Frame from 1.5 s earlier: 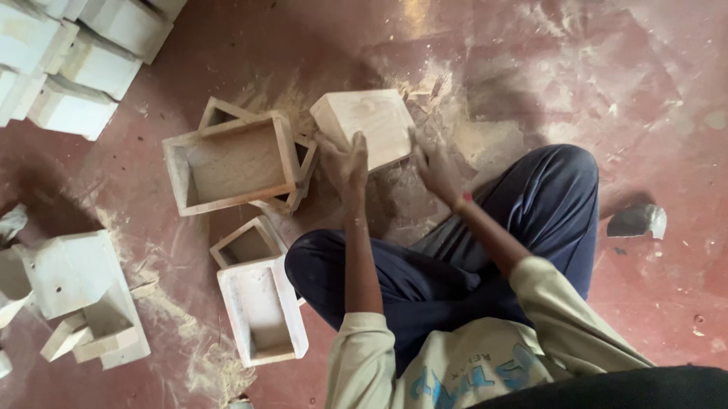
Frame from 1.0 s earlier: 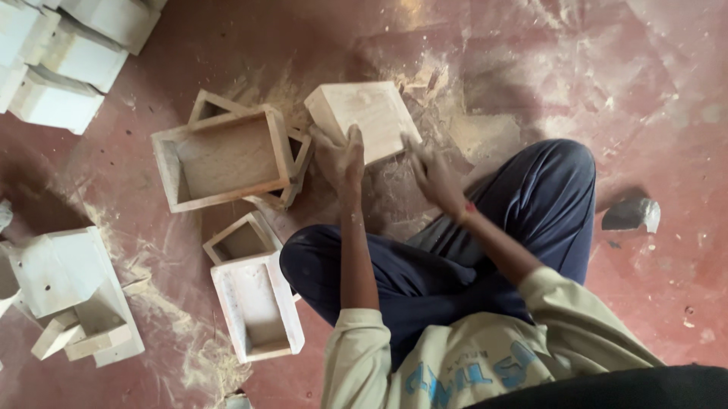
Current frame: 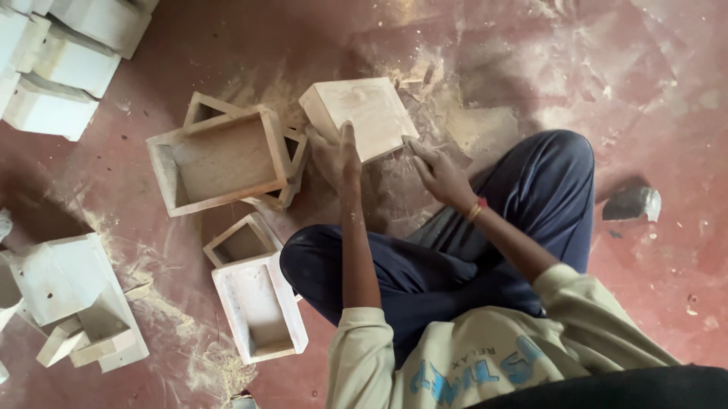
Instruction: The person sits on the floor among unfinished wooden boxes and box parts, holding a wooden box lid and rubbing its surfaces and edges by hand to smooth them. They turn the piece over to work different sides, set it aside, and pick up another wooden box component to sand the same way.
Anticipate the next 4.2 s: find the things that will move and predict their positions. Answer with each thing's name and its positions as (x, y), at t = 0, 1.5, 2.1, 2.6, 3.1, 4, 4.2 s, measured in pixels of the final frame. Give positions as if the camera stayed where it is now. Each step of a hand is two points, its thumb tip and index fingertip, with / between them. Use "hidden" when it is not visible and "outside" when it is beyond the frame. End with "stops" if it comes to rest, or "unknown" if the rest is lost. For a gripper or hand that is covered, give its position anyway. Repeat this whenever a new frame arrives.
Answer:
folded piece of sandpaper: (408, 143) (409, 127) (409, 125) (416, 131) (413, 141) (417, 131) (407, 136)
left hand: (350, 121)/(321, 118) (348, 114)/(322, 119) (345, 116)/(317, 115) (340, 115)/(318, 115) (341, 115)/(317, 113) (347, 119)/(319, 119) (337, 113)/(308, 115)
right hand: (412, 151)/(406, 128) (417, 143)/(407, 133) (413, 139)/(404, 123) (416, 132)/(412, 118) (417, 151)/(413, 133) (414, 140)/(414, 134) (412, 150)/(407, 126)

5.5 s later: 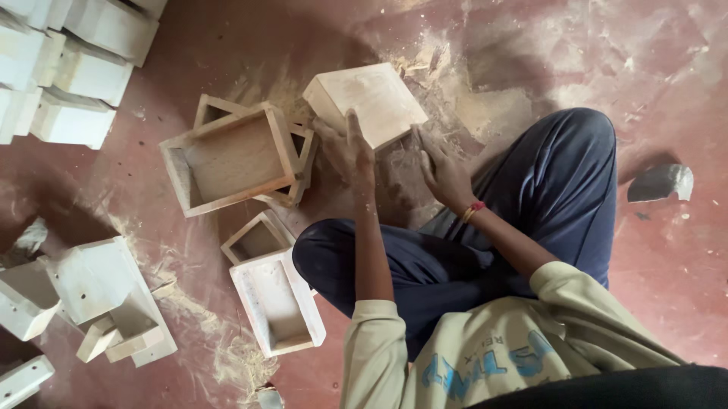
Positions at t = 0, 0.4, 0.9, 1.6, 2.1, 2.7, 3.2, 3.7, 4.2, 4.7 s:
small wooden box: (365, 105) (361, 102) (364, 104) (359, 102) (358, 99) (364, 96) (396, 110) (386, 89) (398, 125) (405, 128)
folded piece of sandpaper: (416, 135) (415, 90) (384, 126) (378, 127) (377, 121) (426, 100) (442, 111) (387, 131) (404, 137) (439, 106)
left hand: (351, 113)/(325, 114) (339, 110)/(317, 110) (328, 109)/(316, 114) (335, 115)/(314, 100) (331, 109)/(313, 95) (342, 98)/(314, 89) (359, 118)/(338, 94) (379, 117)/(367, 93) (365, 138)/(348, 122) (356, 135)/(352, 133)
right hand: (423, 157)/(418, 130) (427, 106)/(426, 86) (399, 141)/(401, 131) (390, 151)/(385, 124) (395, 142)/(392, 122) (429, 117)/(437, 97) (441, 135)/(457, 100) (400, 157)/(394, 122) (414, 159)/(406, 128) (448, 125)/(443, 102)

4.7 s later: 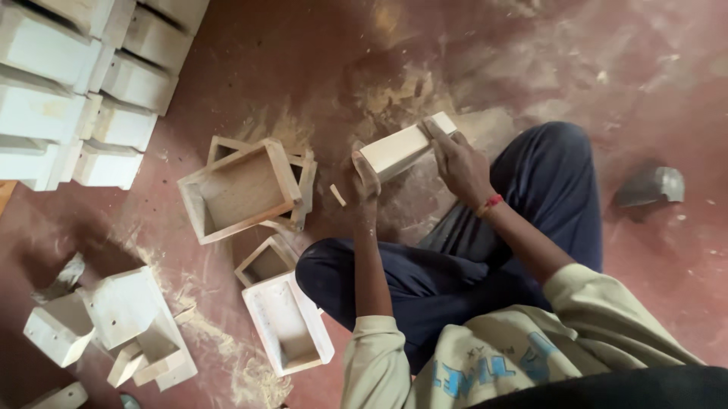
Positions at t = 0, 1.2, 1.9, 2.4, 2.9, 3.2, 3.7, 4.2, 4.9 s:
small wooden box: (403, 151) (375, 152) (376, 156) (377, 152) (368, 154) (362, 154) (370, 148) (369, 145) (362, 150)
folded piece of sandpaper: (432, 128) (384, 160) (409, 133) (410, 129) (391, 135) (422, 84) (438, 105) (440, 115) (407, 101)
left hand: (357, 161)/(354, 159) (351, 163)/(358, 169) (355, 156)/(360, 157) (356, 151)/(358, 150) (348, 154)/(349, 152) (341, 156)/(342, 152) (343, 164)/(342, 157) (344, 170)/(342, 161) (343, 164)/(338, 151)
right hand: (442, 145)/(436, 124) (402, 184)/(389, 159) (413, 148)/(410, 141) (413, 147)/(411, 127) (401, 160)/(388, 137) (433, 90)/(427, 80) (438, 111)/(429, 100) (442, 118)/(434, 104) (421, 120)/(410, 92)

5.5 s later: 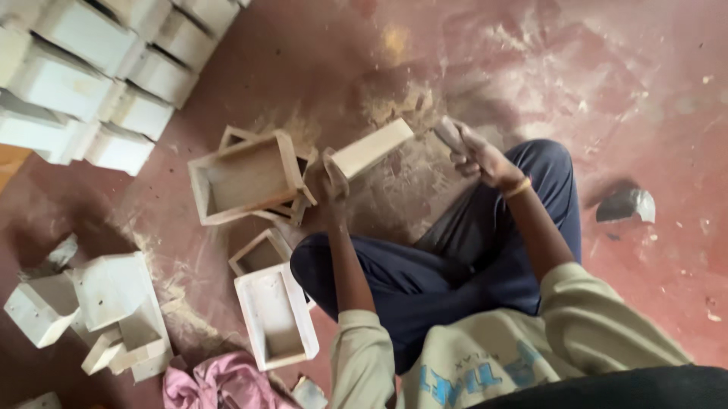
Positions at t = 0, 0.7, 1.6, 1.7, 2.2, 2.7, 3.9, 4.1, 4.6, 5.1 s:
small wooden box: (369, 152) (318, 60) (314, 80) stops
rectangular wooden box: (246, 177) (246, 177) (253, 170) (261, 168) (379, 143) (387, 154) (390, 153) (394, 152) (385, 155) (387, 152)
folded piece of sandpaper: (448, 134) (461, 135) (461, 133) (462, 130) (464, 126) (406, 172) (412, 178) (455, 170) (428, 173) (396, 173)
left hand: (342, 171)/(336, 156) (374, 71)/(363, 56) (307, 159)/(291, 156) (312, 140)/(299, 150) (315, 140)/(326, 136) (345, 157)/(359, 149) (373, 178)/(369, 172) (390, 174)/(383, 168) (372, 172)/(374, 170) (364, 169)/(364, 163)
right hand: (464, 131)/(444, 124) (474, 130)/(456, 122) (468, 127)/(452, 118) (466, 127)/(452, 120) (471, 125)/(462, 110) (415, 187)/(404, 164) (427, 198)/(419, 171) (456, 179)/(452, 163) (430, 186)/(423, 165) (412, 190)/(406, 168)

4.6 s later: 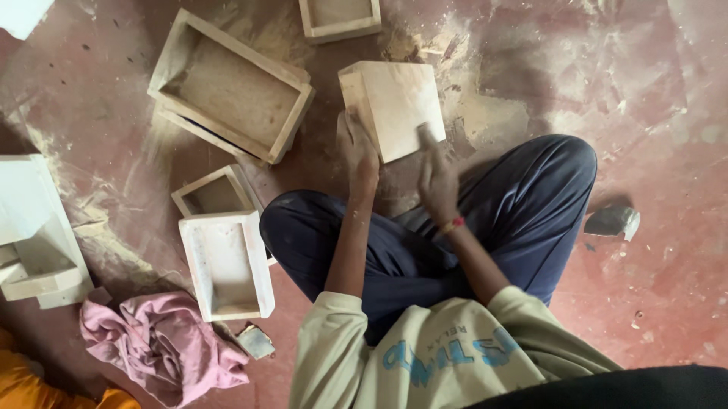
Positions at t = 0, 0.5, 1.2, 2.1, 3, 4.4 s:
rectangular wooden box: (391, 109) (391, 103) (394, 94) (388, 89) (384, 98) (396, 104)
folded piece of sandpaper: (427, 135) (396, 131) (410, 126) (442, 128) (390, 125) (433, 88)
left hand: (360, 113)/(360, 108) (352, 107)/(351, 97) (355, 103)/(356, 99) (338, 84)/(339, 75) (338, 92)/(349, 91) (375, 100)/(348, 65)
right hand: (425, 151)/(424, 124) (409, 155)/(409, 128) (417, 139)/(410, 112) (442, 122)/(443, 106) (408, 140)/(404, 124) (433, 105)/(451, 84)

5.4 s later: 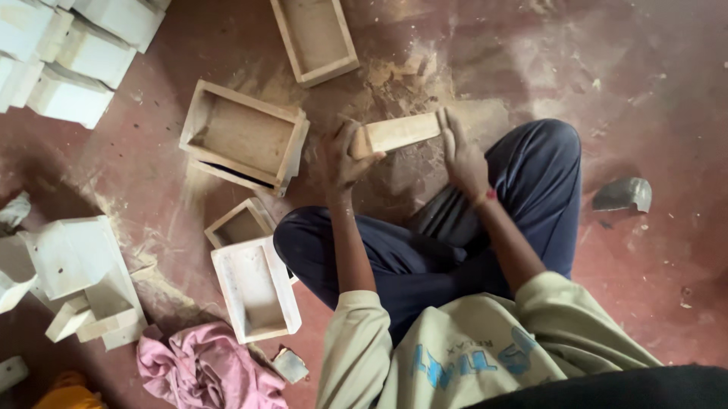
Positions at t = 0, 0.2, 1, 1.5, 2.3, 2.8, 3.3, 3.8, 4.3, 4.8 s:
folded piece of sandpaper: (444, 120) (451, 114) (395, 111) (404, 122) (407, 124) (437, 106) (404, 126) (437, 113) (436, 118) (445, 116)
left hand: (384, 158)/(357, 130) (366, 150)/(344, 128) (386, 145)/(361, 126) (384, 144)/(359, 125) (376, 137)/(354, 118) (371, 141)/(352, 123) (366, 144)/(346, 127) (375, 136)/(353, 126) (400, 144)/(373, 129) (383, 140)/(372, 127)
right hand: (444, 132)/(445, 109) (446, 122)/(450, 99) (419, 153)/(409, 112) (418, 162)/(412, 128) (412, 152)/(408, 119) (446, 129)/(457, 90) (423, 152)/(421, 127) (434, 128)/(439, 100) (439, 141)/(434, 104) (451, 139)/(450, 102)

